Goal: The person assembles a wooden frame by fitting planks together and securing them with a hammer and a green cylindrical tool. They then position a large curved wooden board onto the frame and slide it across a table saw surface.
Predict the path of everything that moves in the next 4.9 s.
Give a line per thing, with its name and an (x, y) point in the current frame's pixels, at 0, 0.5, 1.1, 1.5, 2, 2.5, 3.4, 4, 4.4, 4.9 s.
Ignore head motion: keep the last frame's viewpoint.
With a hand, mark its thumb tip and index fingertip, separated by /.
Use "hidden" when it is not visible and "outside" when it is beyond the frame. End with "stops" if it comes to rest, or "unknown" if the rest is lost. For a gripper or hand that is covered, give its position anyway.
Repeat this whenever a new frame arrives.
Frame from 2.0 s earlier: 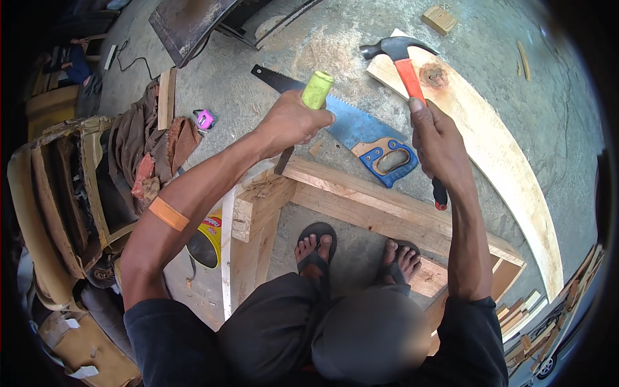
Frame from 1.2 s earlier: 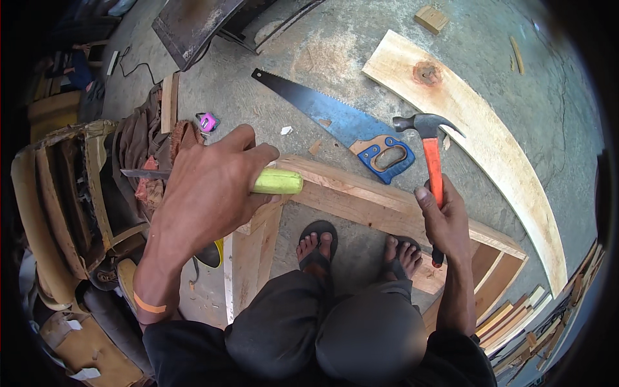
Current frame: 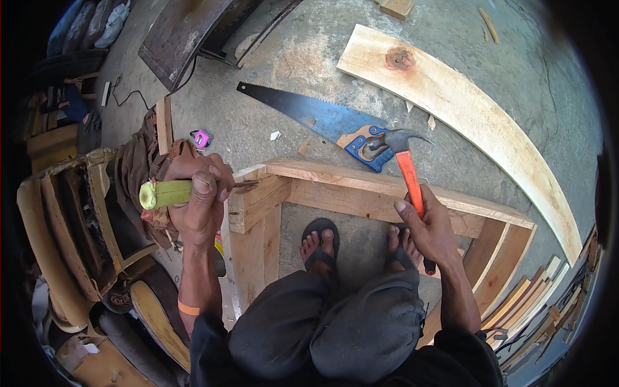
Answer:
chisel with green handle: (189, 190) (333, 206) (326, 200) (317, 198) (323, 194) (315, 192) (309, 218) (324, 193) (318, 191) (322, 209)
claw hammer with orange handle: (414, 192) (428, 188) (452, 202) (448, 268) (442, 246) (462, 265) (415, 240) (445, 236) (429, 244) (418, 237)
left hand: (204, 181)/(213, 174) (360, 215)/(357, 203) (351, 204)/(351, 196) (344, 195)/(335, 196) (356, 186)/(344, 193) (348, 184)/(335, 191) (323, 237)/(323, 230) (349, 199)/(348, 193) (344, 196)/(342, 192) (339, 227)/(340, 218)
right hand: (400, 201)/(407, 207) (409, 191)/(414, 196) (449, 218)/(437, 215) (416, 263)/(419, 241) (428, 254)/(416, 242) (418, 266)/(418, 240) (405, 249)/(407, 243) (435, 248)/(423, 232) (392, 242)/(395, 235) (404, 242)/(400, 231)

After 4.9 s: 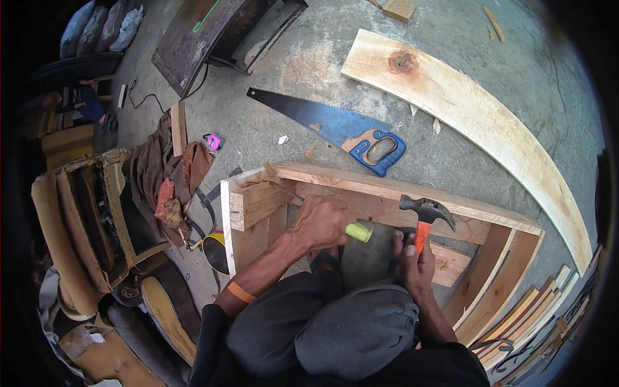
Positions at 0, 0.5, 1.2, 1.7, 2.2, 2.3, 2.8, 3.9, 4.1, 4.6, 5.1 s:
chisel with green handle: (324, 213) (317, 191) (318, 209) (299, 183) (265, 124) (247, 138) (263, 135) (221, 159) (226, 164) (231, 151) (244, 147)
claw hammer with orange handle: (420, 242) (400, 238) (409, 245) (428, 234) (428, 235) (427, 234) (425, 236) (430, 227) (430, 226) (433, 225) (438, 227)
short flat wood sliver: (270, 170) (270, 170) (270, 170) (270, 170) (270, 170) (272, 171) (277, 174) (297, 83) stops
left hand: (340, 230)/(341, 222) (345, 194)/(343, 188) (337, 228)/(339, 219) (330, 173)/(323, 170) (288, 144)/(289, 127) (265, 164)/(270, 149) (273, 161)/(277, 152) (230, 183)/(234, 176) (235, 187)/(238, 178) (240, 168)/(242, 159) (243, 160)/(245, 154)
right hand: (406, 247)/(402, 236) (411, 245)/(410, 244) (398, 249)/(400, 236) (413, 237)/(409, 228) (414, 239)/(410, 234) (413, 240)/(410, 234) (411, 240)/(410, 236) (417, 235)/(416, 238) (416, 233)/(416, 237) (419, 232)/(419, 236) (423, 233)/(426, 235)

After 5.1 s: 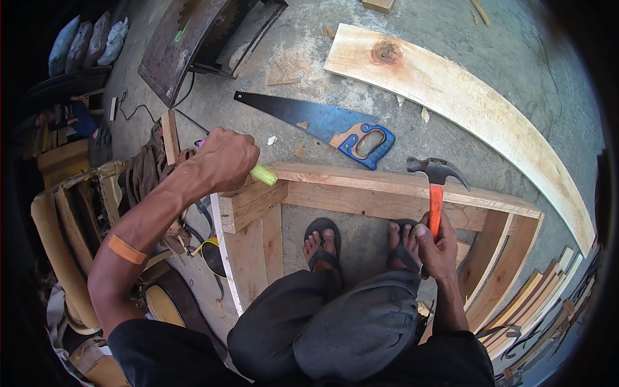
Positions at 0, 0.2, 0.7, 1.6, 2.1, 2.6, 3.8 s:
chisel with green handle: (232, 150) (118, 136) (180, 194) (436, 225) (436, 233) (437, 234) (440, 302)
claw hammer with orange handle: (434, 218) (436, 203) (458, 152) stops
long pale wooden board with a knot: (486, 111) (486, 111) (486, 111) (486, 111) (486, 111) (486, 111) (517, 137)
thin wood splinter: hidden (163, 120) (216, 127) (216, 127) (216, 127) (216, 127) hidden
left hand: (233, 163)/(235, 156) (152, 121)/(143, 113) (196, 184)/(191, 191) (365, 241)/(358, 186) (308, 381)/(345, 342) (330, 283)/(372, 247) (346, 102)/(351, 71)
right hand: (418, 225)/(421, 226) (424, 210)/(429, 211) (478, 117)/(482, 106) (414, 238)/(417, 221) (427, 232)/(417, 236) (430, 230)/(420, 233) (533, 146)/(547, 133)

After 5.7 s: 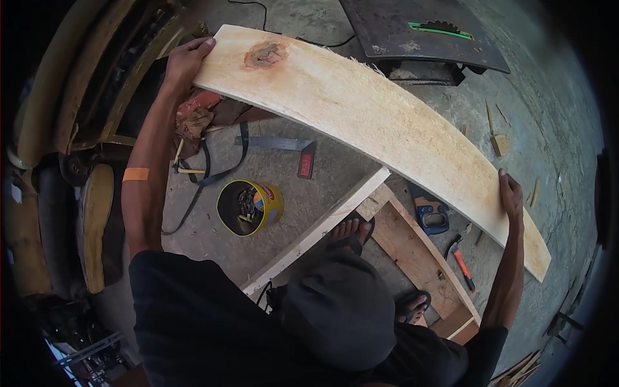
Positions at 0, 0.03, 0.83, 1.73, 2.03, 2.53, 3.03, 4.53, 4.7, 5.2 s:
long pale wooden board with a knot: (392, 124) (389, 123) (450, 187) (543, 235) (542, 246) (441, 172) (421, 165) (443, 251) (441, 263) (468, 270)
metal table saw with green blade slot: (421, 34) (421, 34) (421, 34) (421, 34) (421, 34) (421, 34) (421, 34) (427, 36) (444, 48) (460, 47)
left hand: (213, 44)/(213, 45) (213, 44)/(212, 45) (375, 119)/(380, 109) (557, 232)/(553, 213) (558, 239)/(555, 216) (367, 57)/(338, 56) (431, 103)/(422, 102) (381, 55)/(382, 57) (446, 100)/(446, 102) (436, 231)/(469, 208)
right hand: (499, 175)/(497, 178) (498, 172)/(496, 175) (477, 291)/(473, 288) (490, 261)/(481, 243) (528, 288)/(518, 262) (501, 254)/(496, 241) (503, 318)/(496, 312) (493, 370)/(489, 364) (491, 385)/(489, 377) outside

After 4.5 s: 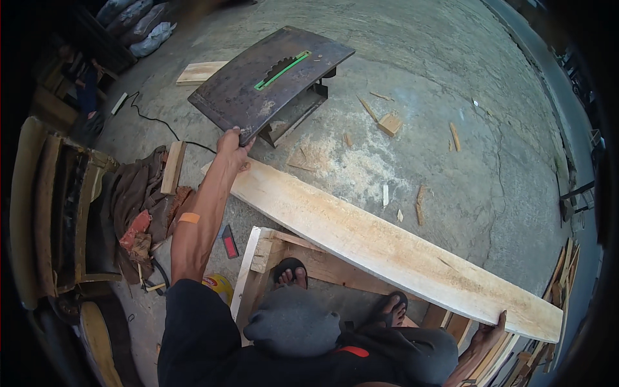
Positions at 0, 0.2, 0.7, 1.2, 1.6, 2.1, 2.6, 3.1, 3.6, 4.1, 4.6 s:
long pale wooden board with a knot: (387, 250) (390, 261) (403, 263) (399, 155) outside (320, 31) (342, 78) (275, 153) (246, 119) (253, 123) (254, 123)
metal table saw with green blade slot: (271, 77) (286, 82) (295, 73) stops
left hand: (237, 127)/(240, 126) (304, 133)/(308, 132) (343, 257)/(364, 220) (326, 206)/(326, 180) unknown
right hand: (506, 311)/(501, 306) (515, 322)/(510, 315) (537, 325)/(532, 318) unknown

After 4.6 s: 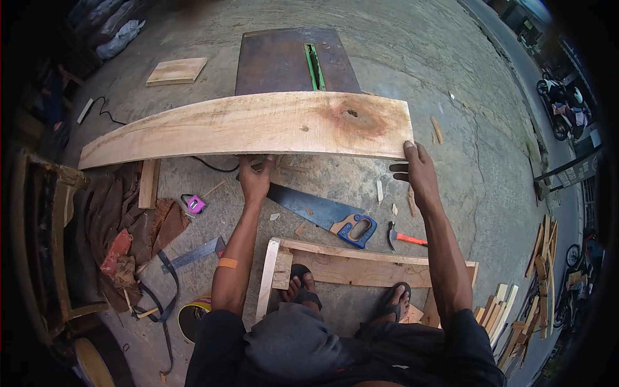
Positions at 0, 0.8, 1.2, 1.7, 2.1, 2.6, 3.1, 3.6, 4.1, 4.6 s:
long pale wooden board with a knot: (247, 124) (240, 135) (228, 128) (197, 135) (194, 132) (202, 130) (195, 127) (197, 124) (192, 119) (196, 115)
left hand: (266, 156)/(251, 151) (197, 182)/(208, 179) (154, 141)/(159, 134) (116, 153)/(124, 149) (110, 151)/(118, 149) (114, 149)/(122, 147) (112, 148)/(119, 148) (112, 147)/(120, 146) (112, 144)/(122, 145) (115, 142)/(123, 142)
right hand: (411, 142)/(409, 142) (349, 51)/(352, 59) (318, 165)/(313, 130) (240, 155)/(238, 129) (235, 154)/(234, 125) (239, 149)/(238, 123) (237, 145)/(236, 120) (240, 140)/(240, 116) (243, 134)/(238, 113) (246, 129)/(241, 108)

